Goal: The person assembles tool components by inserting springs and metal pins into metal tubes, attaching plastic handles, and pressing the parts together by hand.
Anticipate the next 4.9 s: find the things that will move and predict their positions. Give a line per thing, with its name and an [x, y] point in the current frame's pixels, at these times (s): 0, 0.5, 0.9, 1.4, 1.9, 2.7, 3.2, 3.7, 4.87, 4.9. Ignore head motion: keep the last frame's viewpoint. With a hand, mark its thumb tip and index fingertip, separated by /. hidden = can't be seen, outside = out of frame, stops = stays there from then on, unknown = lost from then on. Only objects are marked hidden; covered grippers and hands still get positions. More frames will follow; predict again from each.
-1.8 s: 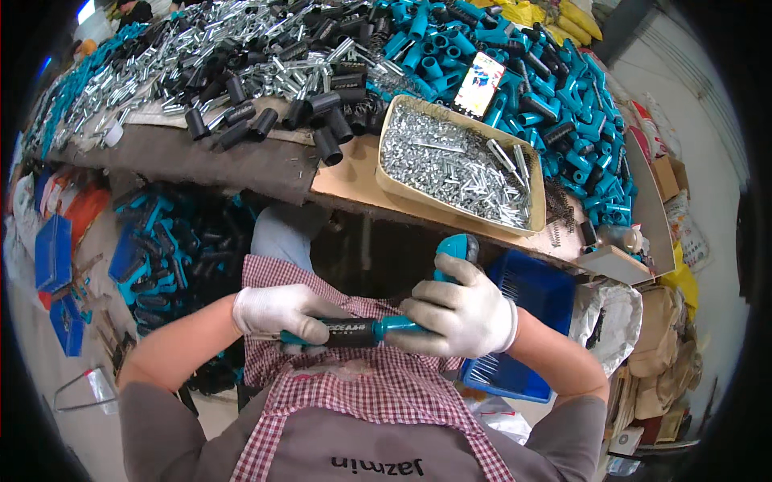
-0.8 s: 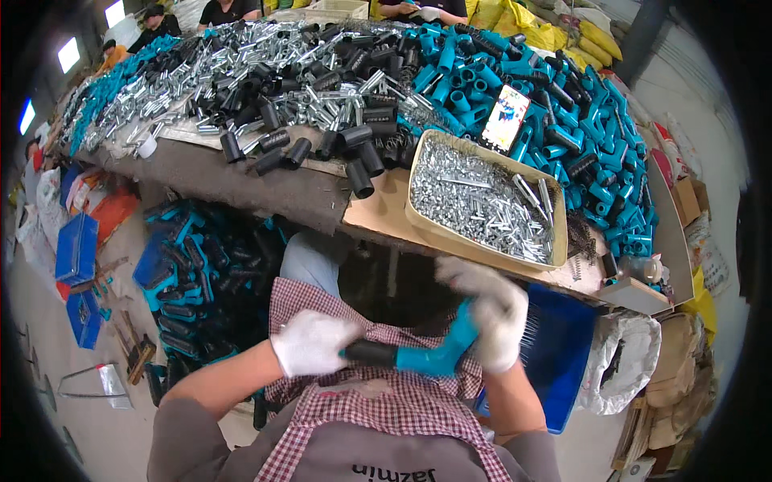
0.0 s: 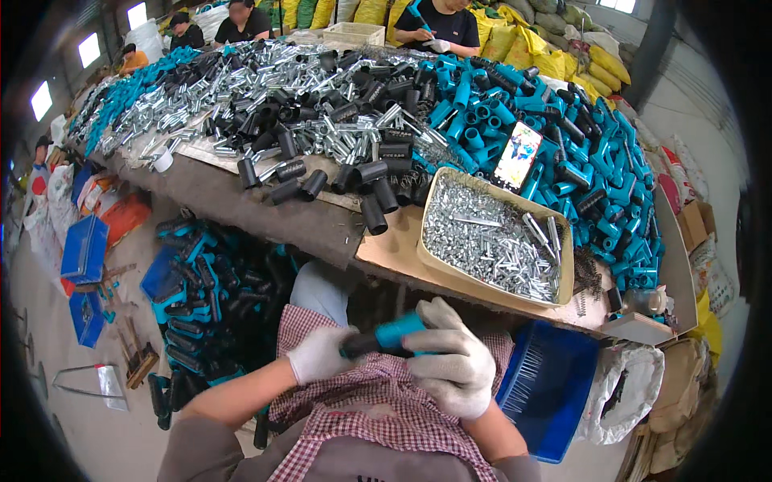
teal and black angled tool handle: [398, 333] [403, 363] [390, 341] [373, 341] [364, 342] [381, 326] [386, 333] [387, 332] [406, 344] [405, 344]
black plastic sleeve: [312, 186] [312, 186] [312, 186] [312, 186] [312, 186] [312, 186] [318, 163] [335, 149] stops
left hand: [359, 366]/[362, 346] [349, 362]/[350, 352] [327, 162]/[322, 159] [344, 164]/[332, 146] [348, 175]/[343, 176] [310, 232]/[294, 188] [315, 175]/[307, 156] [326, 193]/[332, 180] [340, 292]/[341, 288] [342, 299]/[343, 297]
right hand: [433, 381]/[420, 353] [441, 315]/[438, 314] [384, 345]/[376, 331] [364, 347]/[359, 333] [354, 343]/[348, 329] [381, 320]/[374, 301] [380, 326]/[374, 311] [385, 327]/[377, 311] [379, 347]/[385, 315] [379, 348]/[384, 316]

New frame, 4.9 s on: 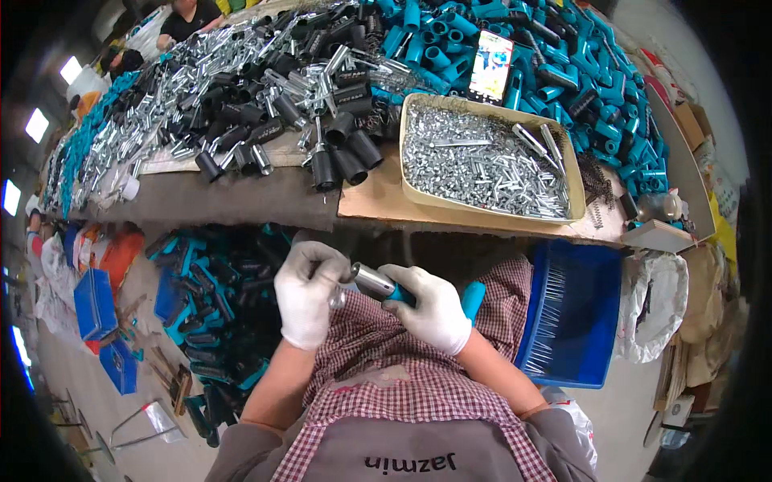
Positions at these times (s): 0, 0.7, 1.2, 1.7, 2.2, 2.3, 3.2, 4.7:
teal and black angled tool handle: [416, 296] [530, 308] [530, 321] hidden hidden hidden [471, 300] [449, 304]
short silver metal socket: [337, 296] hidden hidden hidden hidden hidden [396, 308] [364, 296]
left hand: [335, 266]/[335, 264] [340, 266]/[347, 269] [432, 288]/[423, 287] [438, 280]/[430, 283] [441, 281]/[435, 284] [441, 281]/[435, 284] [373, 313]/[377, 304] [370, 308]/[372, 280]
right hand: [390, 307]/[386, 271] [598, 266]/[574, 246] [587, 292]/[572, 283] [553, 344]/[536, 337] [553, 337]/[536, 334] [553, 335]/[537, 332] [449, 320]/[453, 286] [411, 320]/[407, 290]

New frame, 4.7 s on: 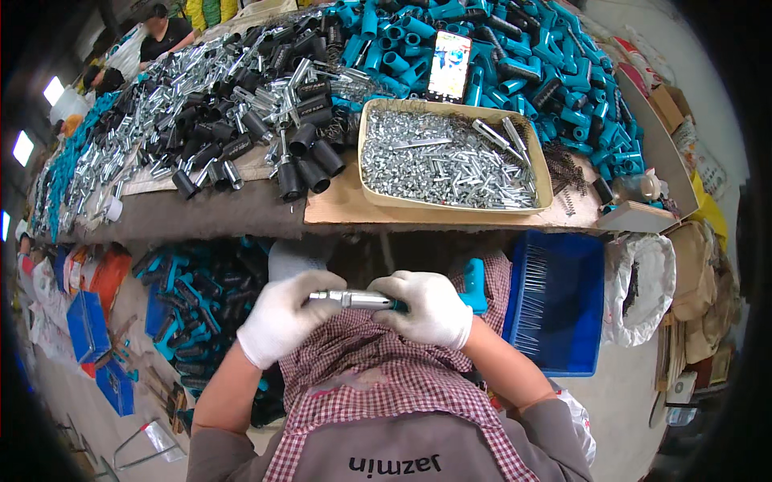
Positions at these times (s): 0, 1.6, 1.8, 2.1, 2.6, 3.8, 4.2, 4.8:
teal and black angled tool handle: [416, 301] [375, 313] [373, 303] [376, 326] [377, 323] hidden hidden [371, 283]
left hand: [337, 309]/[337, 282] [347, 350]/[349, 307] [372, 325]/[369, 291] [380, 327]/[375, 302] [383, 325]/[376, 301] [393, 309]/[386, 297] [397, 301]/[394, 291] [369, 303]/[362, 280]
right hand: [381, 319]/[375, 291] [458, 247]/[443, 256] [388, 270]/[388, 265] [383, 314]/[384, 310] [385, 306]/[385, 302] [386, 270]/[385, 266] [389, 266]/[389, 260] [427, 251]/[412, 249]

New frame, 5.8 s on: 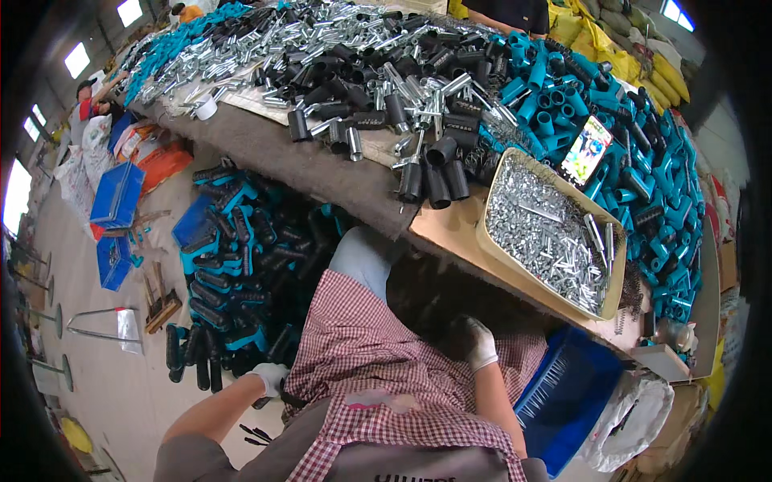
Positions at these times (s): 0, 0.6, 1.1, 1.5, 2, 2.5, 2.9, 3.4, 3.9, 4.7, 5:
silver slotted metal tube: [355, 143] [360, 136] [417, 244] [425, 272] [432, 269] hidden hidden hidden hidden [431, 281] [455, 341]
silver metal shaft with socket end: hidden hidden hidden [401, 91] [407, 207] [449, 240] hidden hidden hidden [444, 306] [427, 332]
left hand: [287, 391]/[286, 383] [364, 154]/[355, 146] [406, 149]/[399, 142] [420, 100]/[411, 99] [384, 169]/[391, 179] [472, 294]/[473, 265] [497, 148]/[502, 129] [483, 71]/[471, 65] [466, 269]/[461, 252] [417, 246]/[421, 238] [427, 353]/[448, 324]
right hand: [458, 324]/[452, 318] [432, 301]/[415, 297] [439, 250]/[402, 250] [428, 284]/[411, 275] [426, 282]/[422, 263] [466, 295]/[429, 287] [460, 293]/[440, 286] [463, 300]/[446, 293] [491, 293]/[464, 276] [457, 317]/[440, 297] [473, 348]/[459, 332]

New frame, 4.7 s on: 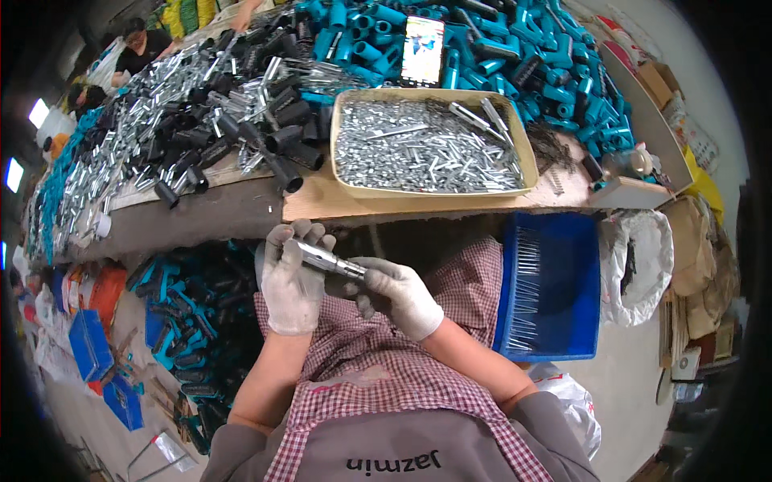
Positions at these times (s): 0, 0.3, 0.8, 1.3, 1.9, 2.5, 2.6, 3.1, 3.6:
silver slotted metal tube: [316, 257] [378, 295] [390, 300] [394, 289] [408, 278] [354, 286] [346, 289] [361, 311] [377, 311]
silver metal shaft with socket end: [350, 270] [354, 300] [366, 304] [366, 301] [378, 301] [322, 310] [312, 310] [324, 326] [339, 323]
thin metal rod: hidden hidden hidden hidden [436, 291] [380, 300] [402, 287] [415, 290] [406, 299]
left hand: [287, 234]/[288, 225] [366, 318]/[371, 282] [379, 314]/[376, 297] [382, 305]/[382, 290] [394, 313]/[390, 279] [343, 316]/[335, 286] [334, 320]/[328, 288] [343, 332]/[345, 308] [356, 332]/[360, 310]
right hand: [369, 272]/[351, 262] [408, 290]/[391, 282] [530, 271]/[527, 267] [513, 275]/[512, 274] [448, 293]/[446, 279] [391, 304]/[389, 296] [423, 285]/[421, 280] [429, 290]/[428, 280] [404, 298]/[407, 290]

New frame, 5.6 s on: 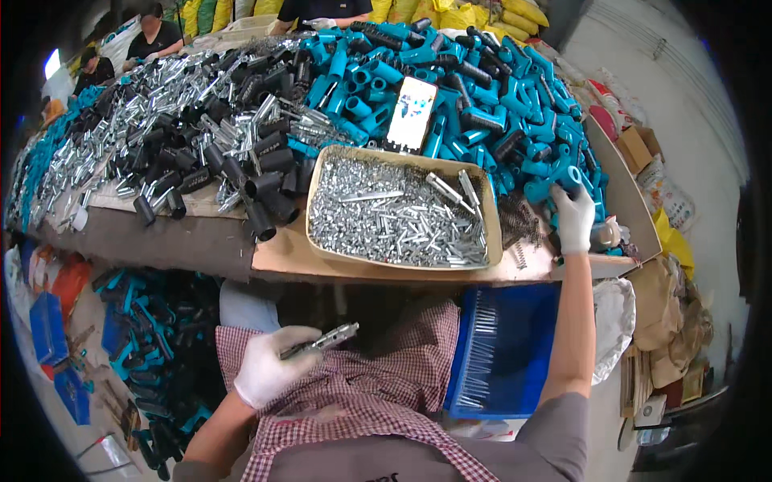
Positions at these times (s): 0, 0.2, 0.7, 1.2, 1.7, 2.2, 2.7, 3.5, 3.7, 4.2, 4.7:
silver slotted metal tube: [333, 337] [343, 333] [305, 374] hidden hidden hidden hidden hidden hidden hidden hidden
silver metal shaft with socket end: [297, 349] [303, 347] [285, 375] hidden hidden hidden hidden hidden hidden hidden hidden
teal plastic handle housing: [556, 183] [441, 293] [357, 371] [336, 388] [339, 364] [323, 362] [317, 362] [325, 383] [323, 382] [330, 364] [315, 359]
left hand: [320, 360]/[315, 339] [321, 354]/[318, 331] [312, 392]/[312, 356] [336, 412]/[343, 375] [335, 391]/[336, 352] [328, 383]/[327, 347] [310, 381]/[308, 357] [321, 400]/[323, 373] [315, 396]/[324, 370] [323, 388]/[325, 351] [309, 383]/[306, 346]
right hand: [549, 191]/[550, 187] [458, 297]/[446, 294] [373, 389]/[371, 363] [339, 398]/[329, 365] [419, 245]/[427, 241] [344, 357]/[342, 342] [342, 356]/[342, 346] [336, 391]/[336, 370] [331, 392]/[334, 368] [354, 233]/[360, 222] [370, 234]/[375, 225]

